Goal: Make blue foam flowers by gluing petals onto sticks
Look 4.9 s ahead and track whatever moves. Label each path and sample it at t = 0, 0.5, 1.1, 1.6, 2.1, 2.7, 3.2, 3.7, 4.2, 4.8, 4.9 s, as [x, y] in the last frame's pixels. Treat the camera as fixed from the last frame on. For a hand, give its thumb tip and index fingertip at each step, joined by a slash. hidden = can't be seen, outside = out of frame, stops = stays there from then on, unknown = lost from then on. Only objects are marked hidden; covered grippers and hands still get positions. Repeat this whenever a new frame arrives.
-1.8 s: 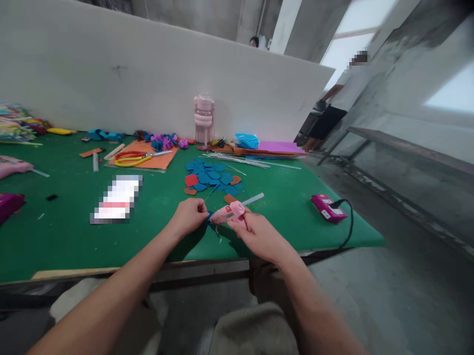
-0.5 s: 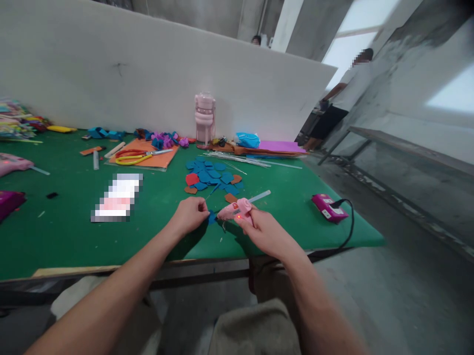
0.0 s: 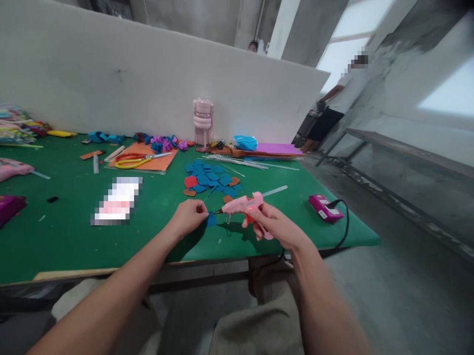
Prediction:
pink hot glue gun: [247, 206] [273, 202] [276, 206] stops
blue foam petal: [211, 221] [214, 217] [213, 218] [237, 190] [231, 190] [231, 195] stops
thin flower stem stick: hidden hidden hidden [209, 195] [221, 202] [224, 214] stops
left hand: [208, 214]/[206, 218] [214, 210]/[208, 214] [212, 214]/[210, 218] [214, 200]/[216, 206] [221, 207]/[223, 215] [226, 211]/[225, 217] stops
right hand: [249, 209]/[244, 216] [274, 201]/[285, 216] [217, 218]/[212, 219] [242, 187]/[238, 192] [239, 190]/[232, 194] [235, 193]/[233, 199] [234, 193]/[230, 198] stops

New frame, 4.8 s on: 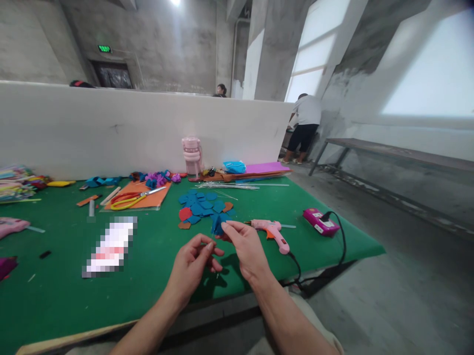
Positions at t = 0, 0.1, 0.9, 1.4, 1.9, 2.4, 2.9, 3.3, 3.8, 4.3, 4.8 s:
blue foam petal: [218, 226] [218, 226] [210, 225] [206, 230] [206, 230] [204, 231] [203, 231] [203, 231] [200, 230] stops
thin flower stem stick: [215, 248] [215, 248] [212, 254] [205, 262] [211, 264] [212, 263] [211, 260] [210, 259] [207, 253] [208, 254] [203, 249]
left hand: [217, 243]/[216, 248] [217, 242]/[216, 248] [213, 243]/[215, 246] [203, 236]/[208, 235] [201, 236]/[207, 231] [201, 238]/[203, 239] [201, 236]/[203, 239] [203, 236]/[204, 240] [201, 234]/[201, 236] [203, 235]/[204, 240] [202, 234]/[202, 242]
right hand: [223, 223]/[219, 230] [223, 223]/[218, 230] [207, 235]/[204, 237] [204, 244]/[199, 239] [205, 245]/[201, 242] [205, 243]/[205, 244] [203, 242]/[205, 245] stops

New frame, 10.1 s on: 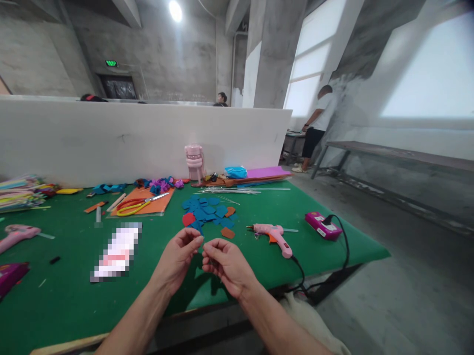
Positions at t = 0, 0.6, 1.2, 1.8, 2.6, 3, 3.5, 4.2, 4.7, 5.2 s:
blue foam petal: [201, 235] [200, 233] [197, 232] [198, 233] [208, 231] [214, 230] stops
thin flower stem stick: [203, 248] [203, 248] [201, 249] [201, 249] [201, 243] [209, 267] [212, 261] stops
left hand: [203, 239]/[201, 235] [205, 238]/[205, 240] [202, 236]/[201, 242] [194, 232]/[203, 233] [204, 239]/[205, 246] [215, 248]/[215, 256] [218, 249]/[216, 256] [216, 248]/[215, 253] stops
right hand: [205, 246]/[206, 249] [205, 248]/[205, 251] [203, 249]/[202, 252] [204, 249]/[202, 251] [213, 237]/[209, 238] [213, 240]/[209, 243] [212, 239]/[213, 244] [216, 235]/[214, 237] [218, 236]/[217, 240] [217, 237]/[217, 241]

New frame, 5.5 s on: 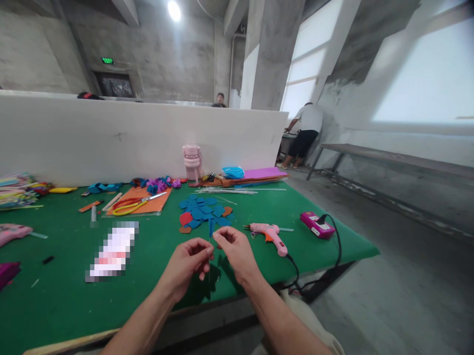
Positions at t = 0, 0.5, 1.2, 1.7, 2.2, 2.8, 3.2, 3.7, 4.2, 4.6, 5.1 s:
blue foam petal: [211, 228] [206, 231] [198, 227] [205, 228] [211, 233] [212, 233] [212, 233] [212, 232] [211, 232] [210, 230] [202, 230]
thin flower stem stick: [210, 259] [208, 264] [198, 253] [202, 256] stops
left hand: [214, 247]/[212, 249] [209, 242]/[208, 247] [201, 236]/[200, 235] [208, 240]/[207, 241] [212, 245]/[212, 248] [213, 245]/[213, 248] [213, 245]/[212, 247] [214, 246]/[212, 247] [212, 244]/[211, 248] [212, 245]/[212, 248] [207, 240]/[206, 244]
right hand: [215, 234]/[215, 238] [213, 238]/[211, 242] [199, 296]/[187, 295] [215, 237]/[213, 235] [213, 239]/[213, 241] [213, 239]/[212, 242] [216, 241]/[213, 243] [215, 243]/[213, 242] [215, 241]/[213, 242] [210, 238]/[210, 241] [215, 235]/[212, 231]

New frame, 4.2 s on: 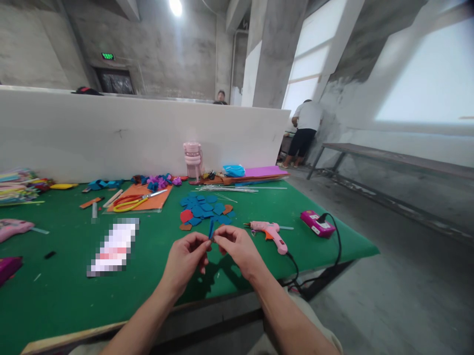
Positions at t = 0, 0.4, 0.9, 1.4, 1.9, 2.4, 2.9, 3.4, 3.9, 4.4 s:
blue foam petal: [212, 229] [211, 227] [203, 227] [208, 229] [195, 223] stops
thin flower stem stick: [206, 254] [206, 256] [204, 255] [208, 258] [201, 253] [200, 245] [205, 241] [203, 244] [204, 246] [205, 251]
left hand: [213, 241]/[212, 245] [213, 242]/[213, 245] [208, 237]/[206, 241] [212, 241]/[211, 245] [199, 232]/[197, 234] [202, 235]/[200, 241] [197, 230]/[199, 231] [200, 232]/[200, 235] stops
right hand: [215, 238]/[213, 239] [211, 235]/[211, 238] [215, 232]/[213, 229] [212, 236]/[209, 236] [234, 228]/[231, 230] [209, 243]/[210, 241] [208, 247]/[205, 251] [204, 249]/[203, 254] [277, 214]/[278, 221] [274, 234]/[276, 236]

